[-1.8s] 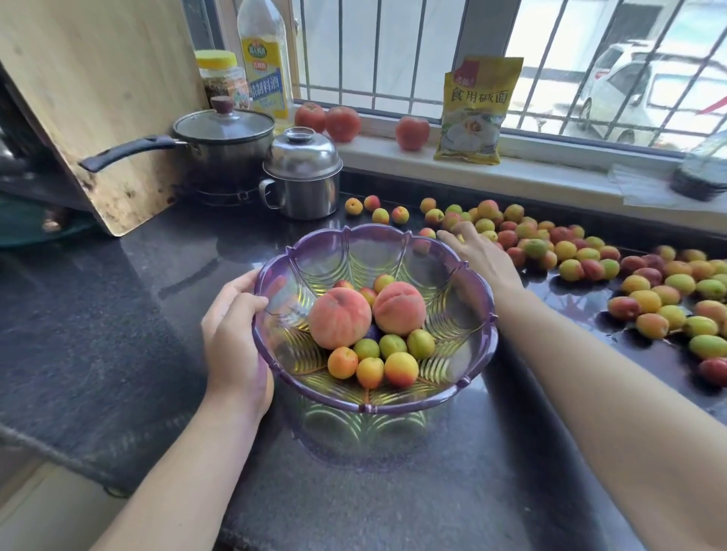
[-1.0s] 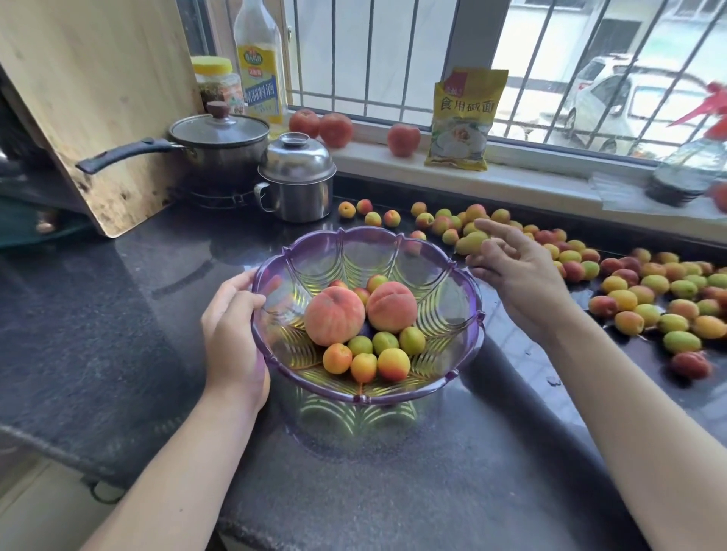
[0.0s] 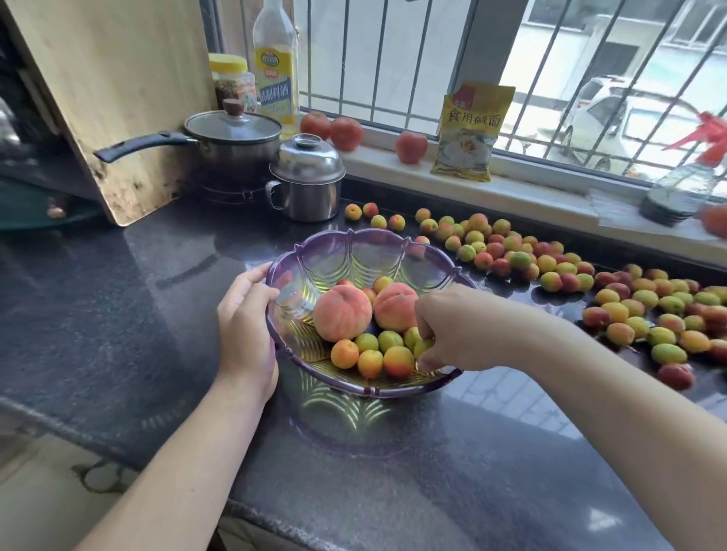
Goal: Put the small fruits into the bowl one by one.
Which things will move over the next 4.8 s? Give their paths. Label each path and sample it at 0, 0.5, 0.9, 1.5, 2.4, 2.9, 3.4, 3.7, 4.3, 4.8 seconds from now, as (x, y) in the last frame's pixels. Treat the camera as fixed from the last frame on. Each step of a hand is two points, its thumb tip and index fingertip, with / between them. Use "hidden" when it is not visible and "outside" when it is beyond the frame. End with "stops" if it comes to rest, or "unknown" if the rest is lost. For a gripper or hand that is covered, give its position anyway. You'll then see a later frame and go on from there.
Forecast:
purple translucent bowl: (373, 315) (374, 314) (375, 315) (379, 323) (383, 323) (383, 321) (383, 321) (381, 322) (385, 323) (387, 326)
yellow-green plum with faint blush: (423, 350) (428, 354) (412, 372) stops
small green plum: (519, 260) (519, 260) (519, 260) (520, 261) (520, 262) (456, 317) (438, 349) stops
red-tipped yellow-green plum: (421, 243) (421, 243) (421, 243) (421, 243) (421, 243) (421, 243) (421, 243) (421, 243) (421, 243) (439, 240)
left hand: (277, 293)/(281, 268) (274, 293)/(280, 265) (279, 285)/(299, 260) (281, 262)/(309, 249) (292, 262)/(319, 247) (291, 264)/(317, 247) (291, 264)/(316, 248) (290, 263)/(315, 249) (293, 275)/(318, 248) (296, 274)/(316, 247)
right hand: (418, 362)/(435, 340) (413, 333)/(427, 313) (520, 300)/(514, 302) (507, 276)/(514, 242) (527, 260)/(520, 242) (447, 326)/(447, 296) (435, 361)/(448, 335) (431, 361)/(445, 335) (476, 257)/(469, 258) (415, 250)/(410, 241)

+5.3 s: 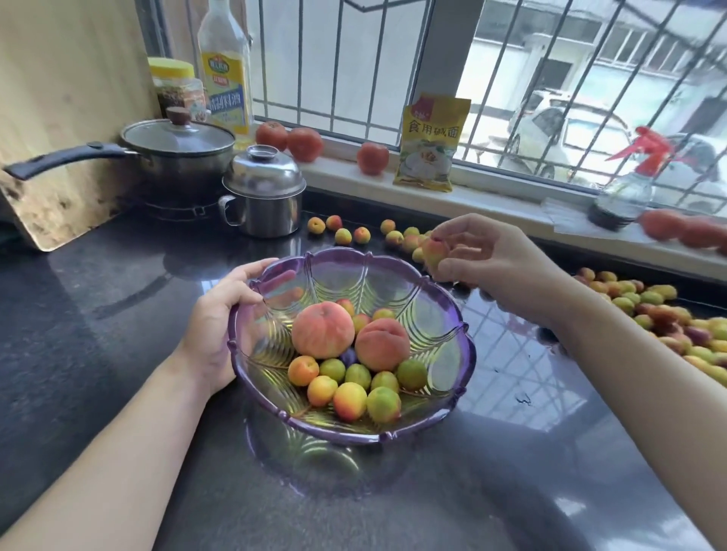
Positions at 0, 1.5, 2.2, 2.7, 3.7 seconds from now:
purple translucent bowl: (351, 345) (347, 342) (325, 349) (335, 361) (322, 347)
red-tipped yellow-green plum: (434, 252) (408, 392) (270, 450) stops
yellow plum with red blush: (342, 236) (342, 236) (342, 236) (338, 236) (410, 339)
left hand: (256, 296)/(278, 266) (255, 297)/(280, 267) (230, 289)/(266, 263) (231, 290)/(263, 261) (234, 288)/(259, 261)
right hand: (436, 269)/(432, 240) (404, 394)/(396, 376) (396, 252)/(389, 257) (339, 241)/(335, 230) (415, 347)/(393, 311)

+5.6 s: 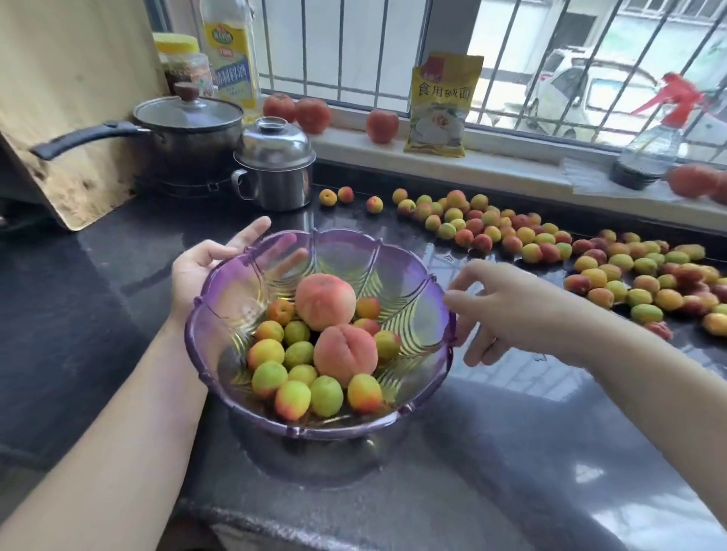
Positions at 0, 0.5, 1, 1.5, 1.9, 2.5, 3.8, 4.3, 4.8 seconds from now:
purple translucent bowl: hidden (334, 347) (347, 356) (329, 343) (325, 333) (328, 335) (339, 347) (348, 351) (328, 348)
small orange-red plum: (328, 198) (328, 198) (320, 198) (378, 190) (402, 345) (390, 370) stops
small golden-red plum: (345, 195) (345, 195) (345, 195) (345, 195) (345, 195) (345, 195) (345, 195) (361, 204) (389, 220)
right hand: (444, 295)/(446, 301) (361, 198)/(345, 196) (322, 196)/(324, 196) (374, 186)/(355, 186) (404, 350)/(389, 327) (394, 386)/(392, 355) (391, 209)/(384, 212) (347, 204)/(340, 199) (382, 226)/(369, 216)

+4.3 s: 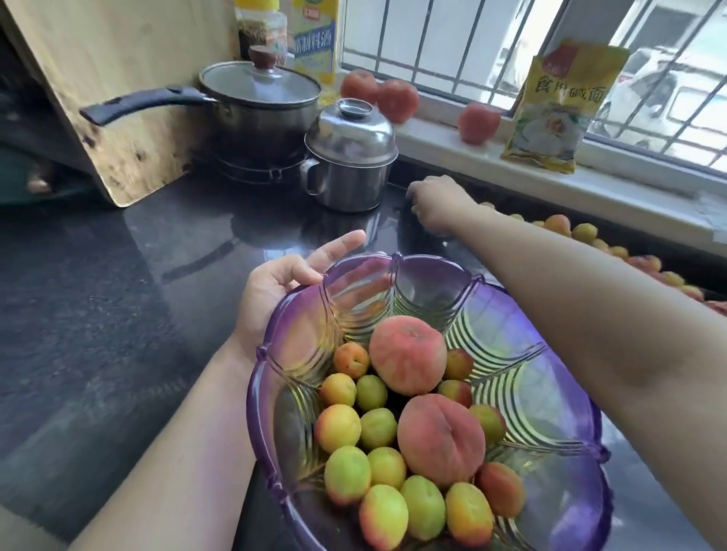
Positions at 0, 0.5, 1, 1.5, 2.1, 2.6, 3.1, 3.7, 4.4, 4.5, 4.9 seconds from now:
purple translucent bowl: (427, 420) (384, 386) (397, 387) (398, 391) (404, 398) (410, 406) (416, 415) (405, 397) stops
small golden-red plum: (467, 230) (544, 281) (531, 445) (521, 457) (526, 462) stops
small yellow-green and red plum: (464, 222) (464, 222) (464, 222) (464, 222) (464, 222) (452, 217) (482, 210) (519, 360) (488, 383) stops
small red and yellow plum: (620, 304) (620, 304) (620, 304) (620, 304) (620, 304) (620, 304) (620, 304) (620, 304) (620, 304) (620, 304) (605, 296)
left hand: (315, 276)/(361, 241) (298, 265)/(341, 250) (316, 274)/(351, 243) (320, 270)/(357, 239) (314, 270)/(358, 237) unknown
right hand: (421, 211)/(413, 203) (520, 282)/(502, 264) (517, 443)/(489, 422) (521, 452)/(500, 437) (535, 253)/(514, 262) (451, 223)/(439, 197) (463, 223)/(461, 196) (504, 373)/(476, 338) (492, 373)/(490, 369) (494, 373)/(492, 372) (540, 336)/(530, 341)

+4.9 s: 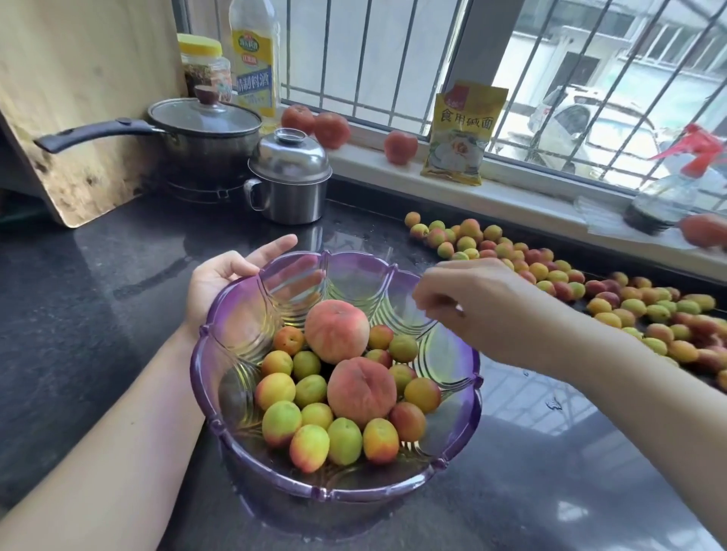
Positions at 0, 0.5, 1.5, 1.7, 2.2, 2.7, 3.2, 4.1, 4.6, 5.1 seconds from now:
purple translucent bowl: (335, 373) (335, 376) (336, 373) (338, 375) (340, 376) (338, 377) (355, 382) (348, 372) (351, 369) (356, 368)
small red and yellow plum: (495, 276) (495, 276) (473, 234) (399, 283) (374, 309) (418, 417) stops
small red-orange plum: (477, 269) (477, 269) (477, 269) (477, 269) (477, 269) (477, 269) (477, 269) (475, 267) (493, 293) (445, 379)
left hand: (257, 267)/(297, 242) (257, 267)/(294, 241) (258, 267)/(295, 242) (259, 267)/(297, 241) (257, 268)/(294, 243) (259, 269)/(296, 243) (280, 253)/(318, 262) (282, 278)/(327, 263) (280, 278)/(323, 263) (278, 279)/(317, 265)
right hand: (436, 304)/(427, 308) (489, 284)/(503, 261) (475, 244)/(469, 210) (410, 290)/(384, 255) (377, 309)/(366, 303) (399, 286)/(379, 285) (442, 299)/(423, 270) (471, 266)/(480, 257) (481, 306)/(473, 279) (438, 390)/(441, 368)

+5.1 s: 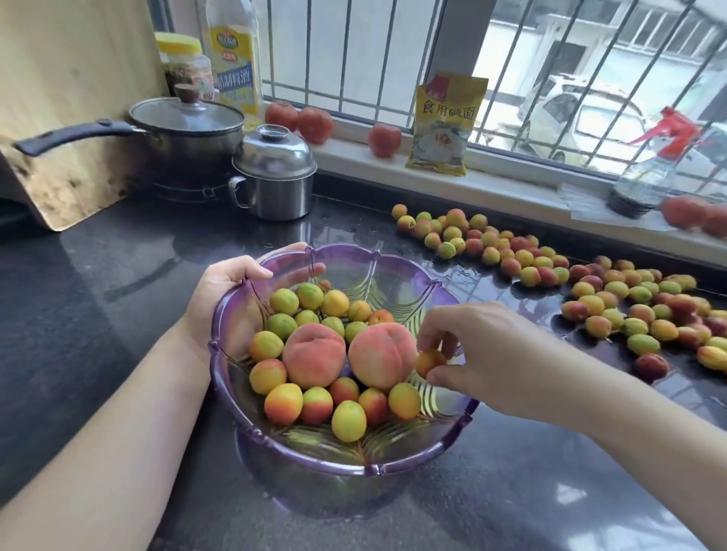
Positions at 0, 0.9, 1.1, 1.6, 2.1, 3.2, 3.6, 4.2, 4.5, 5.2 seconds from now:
small red-orange plum: (431, 364) (424, 380) stops
small green and red plum: hidden hidden hidden hidden (463, 267) (432, 354) stops
small olive-green and red plum: hidden hidden hidden hidden hidden hidden hidden hidden (470, 249) (422, 314)
right hand: (423, 375)/(425, 353) (472, 252)/(482, 258) (480, 279)/(475, 274) (440, 253)/(449, 244) (460, 272)/(450, 255) (436, 346)/(416, 337) (488, 265)/(475, 259) (451, 246)/(466, 246) (456, 242)/(468, 237) (418, 318)/(405, 308)

